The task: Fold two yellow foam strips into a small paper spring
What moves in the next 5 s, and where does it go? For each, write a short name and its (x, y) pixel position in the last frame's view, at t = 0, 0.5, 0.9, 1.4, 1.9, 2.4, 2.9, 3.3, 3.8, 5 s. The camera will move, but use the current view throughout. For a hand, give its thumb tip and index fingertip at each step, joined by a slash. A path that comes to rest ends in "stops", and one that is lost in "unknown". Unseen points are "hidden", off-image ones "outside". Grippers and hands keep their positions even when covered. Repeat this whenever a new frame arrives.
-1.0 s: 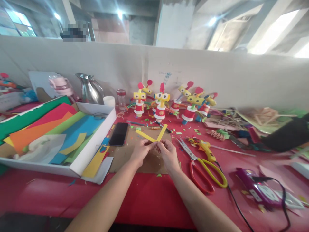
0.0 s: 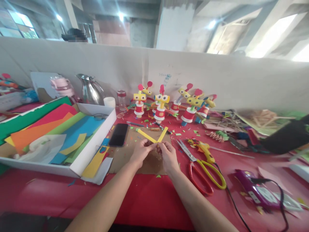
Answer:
left hand: (158, 143)/(156, 145) (157, 144)/(156, 141) (157, 143)/(155, 140) (155, 144)/(153, 142) (155, 143)/(152, 141) (154, 142)/(153, 138) (155, 142)/(154, 142) (155, 143)/(152, 144) (155, 142)/(153, 142) (158, 145)/(158, 145)
right hand: (159, 142)/(159, 145) (157, 143)/(156, 144) (157, 143)/(156, 143) (158, 142)/(157, 142) (156, 144)/(155, 141) (156, 142)/(154, 140) (155, 143)/(154, 144) (154, 144)/(154, 145) (155, 143)/(153, 146) (157, 143)/(157, 149)

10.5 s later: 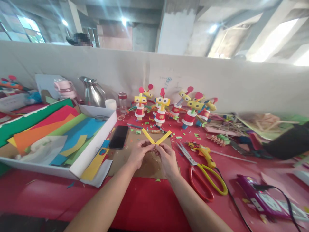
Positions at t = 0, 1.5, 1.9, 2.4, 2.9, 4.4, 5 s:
joined pair of yellow foam strips: (156, 142) (153, 141) (150, 139) (154, 142) (158, 141) (154, 141) (154, 143)
left hand: (155, 145)/(154, 144) (152, 143)/(151, 141) (151, 142)/(148, 141) (154, 145)/(151, 144) (155, 146)/(153, 144) (153, 144)/(150, 141) (155, 146)/(154, 140)
right hand: (157, 145)/(155, 146) outside/(141, 228) (153, 141)/(151, 141) (156, 144)/(155, 145) (159, 143)/(157, 143) (156, 145)/(153, 145) (156, 146)/(154, 149)

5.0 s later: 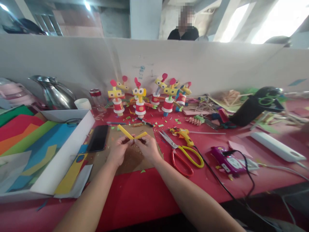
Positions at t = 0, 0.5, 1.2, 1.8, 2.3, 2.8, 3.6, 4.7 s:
right hand: (135, 140)/(134, 143) (134, 139)/(132, 136) (138, 137)/(136, 140) (137, 139)/(136, 141) (136, 138)/(133, 138) (136, 140)/(135, 140) (131, 143)/(131, 135) (134, 138)/(132, 139)

